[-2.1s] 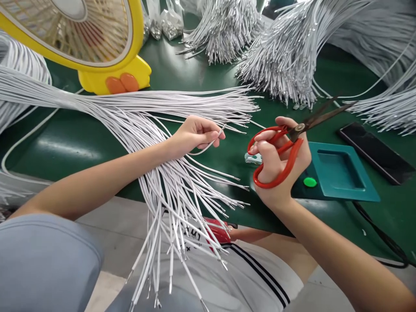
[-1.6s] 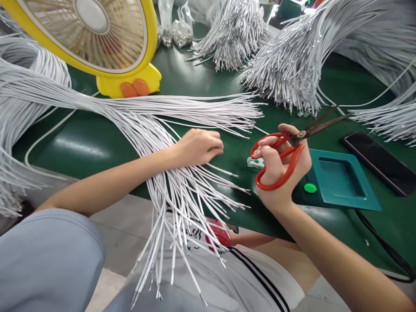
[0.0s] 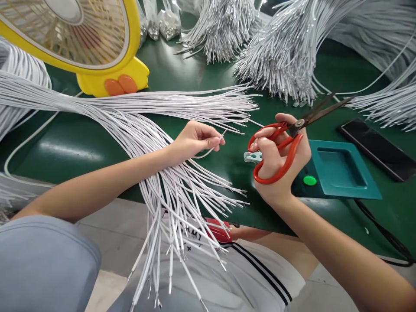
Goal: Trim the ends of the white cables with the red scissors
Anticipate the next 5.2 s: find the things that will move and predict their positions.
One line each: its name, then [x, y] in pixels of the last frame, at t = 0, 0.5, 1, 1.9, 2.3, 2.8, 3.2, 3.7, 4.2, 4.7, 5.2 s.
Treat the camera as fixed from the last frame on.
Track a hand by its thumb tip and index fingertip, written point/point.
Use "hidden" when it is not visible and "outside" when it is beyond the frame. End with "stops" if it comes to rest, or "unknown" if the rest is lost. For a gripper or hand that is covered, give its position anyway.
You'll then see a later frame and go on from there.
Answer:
red-handled scissors: [294, 130] [297, 129] [308, 126] [315, 129] [323, 126] [315, 128] [306, 129] [303, 128] [297, 129] [298, 129] [309, 128]
white cable: [204, 154] [210, 157] [198, 137] [205, 144] hidden hidden hidden hidden hidden hidden hidden
white cable: hidden hidden hidden hidden [212, 152] [212, 145] [214, 146] [216, 152] [216, 155] [216, 154] [205, 138]
left hand: [229, 140]/[223, 146] [229, 151]/[226, 157] [212, 139]/[210, 143] [213, 141]/[215, 144] [227, 169]/[230, 169] [227, 140]/[222, 148] [227, 144]/[226, 147] [225, 154]/[225, 156] [225, 159]/[223, 159] [225, 150]/[229, 153] [212, 137]/[215, 140]
right hand: [261, 134]/[274, 118] [265, 136]/[278, 118] [272, 133]/[290, 113] [278, 132]/[296, 113] [282, 130]/[304, 112] [277, 132]/[297, 112] [269, 134]/[287, 113] [267, 135]/[286, 112] [263, 135]/[279, 115] [264, 134]/[279, 116] [271, 132]/[290, 111]

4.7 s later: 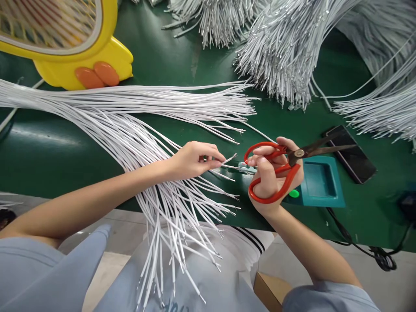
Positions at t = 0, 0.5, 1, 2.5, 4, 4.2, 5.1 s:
red-handled scissors: [292, 158] [303, 160] [303, 158] [255, 158] [235, 150] [235, 149] [234, 156]
white cable: [212, 166] [200, 145] [199, 132] hidden hidden hidden hidden
white cable: hidden hidden hidden [212, 164] [200, 149] [201, 150] [202, 154]
left hand: [222, 164]/[225, 165] [208, 147]/[211, 147] [198, 130]/[202, 133] [225, 167]/[220, 167] [217, 136]/[216, 140] [218, 141]/[217, 142] [221, 149]/[219, 148]
right hand: [260, 156]/[277, 140] [268, 156]/[288, 139] [268, 156]/[287, 140] [229, 163]/[240, 147] [236, 153]/[232, 138] [235, 151]/[232, 138] [232, 158]/[232, 150]

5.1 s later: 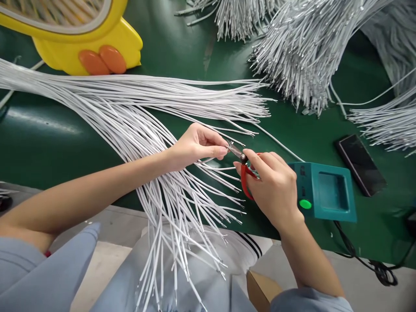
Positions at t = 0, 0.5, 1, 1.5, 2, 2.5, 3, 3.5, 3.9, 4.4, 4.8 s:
red-handled scissors: [244, 160] [245, 161] [245, 162] [245, 160] [279, 165] [263, 162] [258, 164] [256, 165] [253, 169] [227, 186] [259, 169]
white cable: [213, 157] [212, 158] [213, 157] [213, 158] [216, 158] [220, 164] [220, 166] [220, 166] [221, 166] [217, 167] [221, 162]
left hand: [233, 153]/[231, 151] [233, 153]/[232, 152] [236, 153]/[231, 153] [236, 152]/[233, 153] [237, 157]/[235, 153] [232, 169]/[231, 167] [233, 171]/[231, 167] [231, 171]/[232, 167] [233, 170]/[232, 168] [229, 168]/[230, 171] [231, 163]/[230, 163]
right hand: [242, 162]/[242, 153] [240, 165]/[245, 156] [243, 163]/[245, 154] [243, 163]/[245, 154] [258, 159]/[268, 150] [241, 163]/[252, 149] [236, 164]/[245, 150] [234, 166]/[243, 151] [234, 167]/[243, 153] [235, 173]/[224, 171] [238, 167]/[250, 148]

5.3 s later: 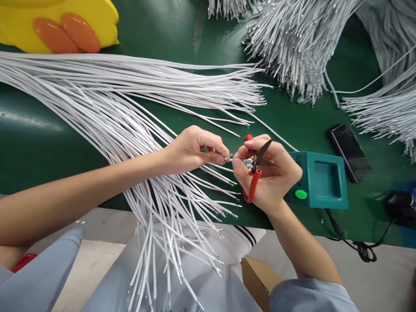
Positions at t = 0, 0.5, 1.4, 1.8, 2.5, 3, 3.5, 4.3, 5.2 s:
red-handled scissors: [255, 161] [256, 155] [247, 166] [262, 160] [263, 158] [267, 154] [267, 153] [267, 154] [294, 153]
white cable: [218, 159] [218, 161] [217, 157] [217, 155] [213, 150] [213, 153] [214, 155] [219, 169] hidden
left hand: [226, 162]/[227, 165] [227, 160]/[227, 163] [228, 157]/[226, 158] [227, 154]/[226, 155] [231, 146]/[226, 150] [233, 146]/[225, 152] [231, 149]/[226, 155] [229, 171]/[233, 178] [229, 224]/[213, 210]
right hand: [233, 162]/[244, 144] [233, 156]/[246, 140] [228, 163]/[236, 148] [238, 158]/[249, 142] [239, 157]/[251, 140] [241, 154]/[252, 139] [241, 152]/[254, 138] [243, 154]/[255, 137] [266, 149]/[281, 136]

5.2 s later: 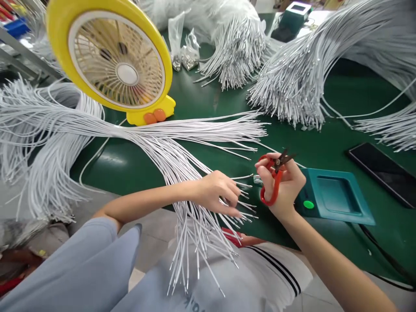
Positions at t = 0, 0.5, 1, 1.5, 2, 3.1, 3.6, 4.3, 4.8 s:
red-handled scissors: [276, 166] [310, 163] [299, 166] [291, 171] [286, 168] [292, 167] [302, 169] [296, 179] [296, 178]
white cable: hidden hidden [229, 188] [222, 171] [221, 172] [226, 182] [227, 165] hidden hidden
left hand: [241, 220]/[229, 212] [217, 148]/[218, 151] [240, 192]/[240, 196] [236, 166]/[235, 167] [237, 165]/[235, 167] [239, 190]/[237, 191] [229, 166]/[232, 167] [240, 191]/[240, 193] [240, 186]/[240, 188]
right hand: [258, 165]/[266, 156] [285, 158]/[297, 152] [280, 162]/[290, 155] [269, 166]/[278, 158] [266, 166]/[274, 157] [271, 164]/[279, 156] [279, 164]/[288, 156] [273, 170]/[284, 164] [275, 169]/[285, 163]

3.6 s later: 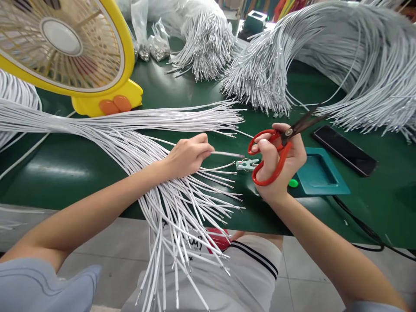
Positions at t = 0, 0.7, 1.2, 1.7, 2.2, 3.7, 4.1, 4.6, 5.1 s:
red-handled scissors: [284, 139] [281, 149] [281, 148] [278, 147] [282, 144] [293, 140] [267, 146] stops
white cable: hidden [216, 174] [213, 170] [205, 165] [208, 174] hidden hidden hidden hidden
white cable: hidden hidden hidden hidden hidden [213, 182] [206, 164] stops
left hand: [208, 153]/[212, 155] [223, 177]/[223, 180] [222, 171]/[222, 174] [219, 155]/[219, 158] [220, 171]/[219, 175] [226, 182]/[227, 186] [220, 159]/[220, 160] [217, 159]/[220, 164] [222, 165]/[216, 164]
right hand: [260, 138]/[269, 129] [256, 145]/[267, 135] [257, 143]/[268, 134] [256, 143]/[266, 133] [258, 141]/[268, 131] [267, 135]/[277, 125] [247, 144]/[255, 135] stops

